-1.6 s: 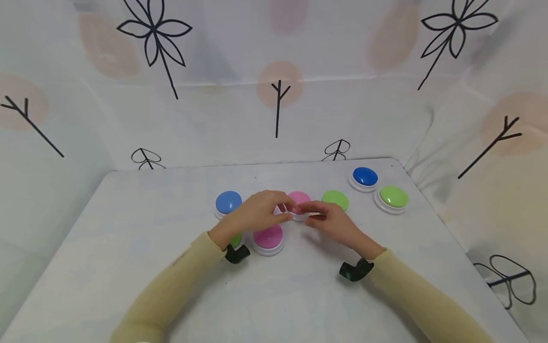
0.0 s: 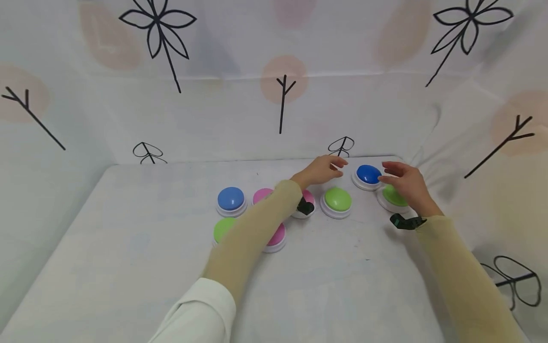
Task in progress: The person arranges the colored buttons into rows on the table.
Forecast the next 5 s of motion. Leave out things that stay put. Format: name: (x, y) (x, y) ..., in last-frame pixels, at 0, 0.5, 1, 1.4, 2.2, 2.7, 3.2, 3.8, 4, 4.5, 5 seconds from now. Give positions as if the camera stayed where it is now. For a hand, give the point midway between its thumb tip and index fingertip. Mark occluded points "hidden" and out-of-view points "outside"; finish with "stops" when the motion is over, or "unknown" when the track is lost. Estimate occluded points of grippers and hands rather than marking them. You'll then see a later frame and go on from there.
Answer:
dark blue button with white base: (368, 176) (369, 176) (370, 176) (370, 173) (368, 164) (366, 175) (356, 184) (338, 201) (332, 207) (322, 219) (316, 227)
left hand: (354, 169) (367, 175) (373, 178) (372, 172) (367, 159) (368, 170) (360, 179) (342, 198) (337, 204) (326, 217) (321, 225)
right hand: (390, 170) (386, 175) (386, 177) (386, 173) (387, 164) (386, 174) (376, 182) (357, 199) (351, 206) (338, 218) (333, 225)

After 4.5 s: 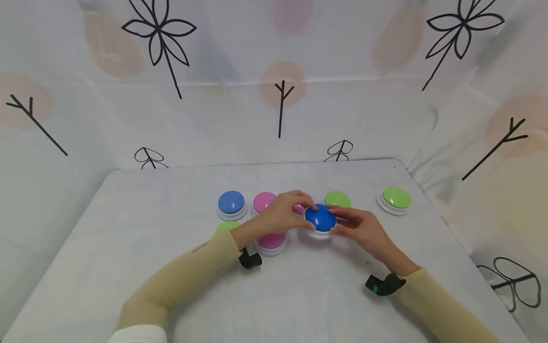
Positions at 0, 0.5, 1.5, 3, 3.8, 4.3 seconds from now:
dark blue button with white base: (320, 221) (315, 228) (310, 234) stops
left hand: (325, 219) (320, 227) (316, 235) (315, 233) (314, 233) (312, 226)
right hand: (337, 220) (331, 227) (327, 234) (326, 234) (326, 235) (330, 232)

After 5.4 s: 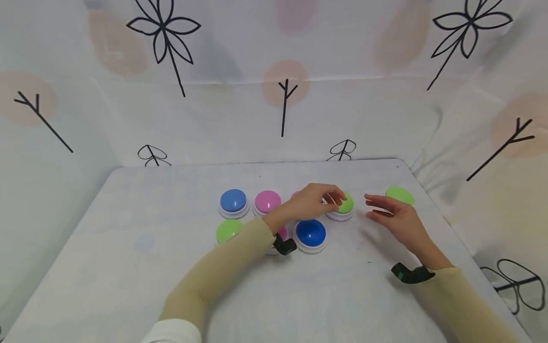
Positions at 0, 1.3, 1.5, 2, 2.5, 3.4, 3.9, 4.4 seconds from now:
left hand: (351, 205) (389, 203) (392, 202) (397, 201) (403, 201) stops
right hand: (374, 205) (416, 202) stops

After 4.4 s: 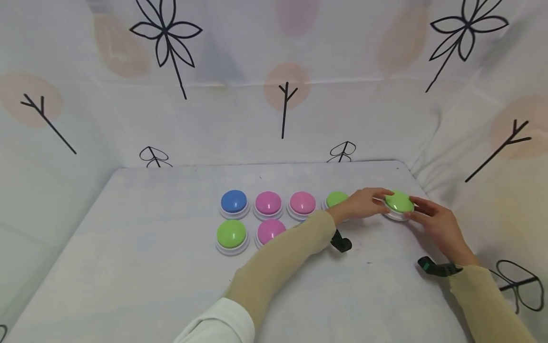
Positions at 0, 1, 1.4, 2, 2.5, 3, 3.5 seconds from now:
green button with white base: (398, 205) (394, 195) (394, 198) (380, 210) (367, 223) (359, 231) (352, 237)
left hand: (402, 203) (396, 191) (397, 193) (386, 207) (374, 220) (366, 228) (361, 235)
right hand: (418, 204) (414, 198) (414, 199) (401, 210) (385, 223) (376, 231) (369, 236)

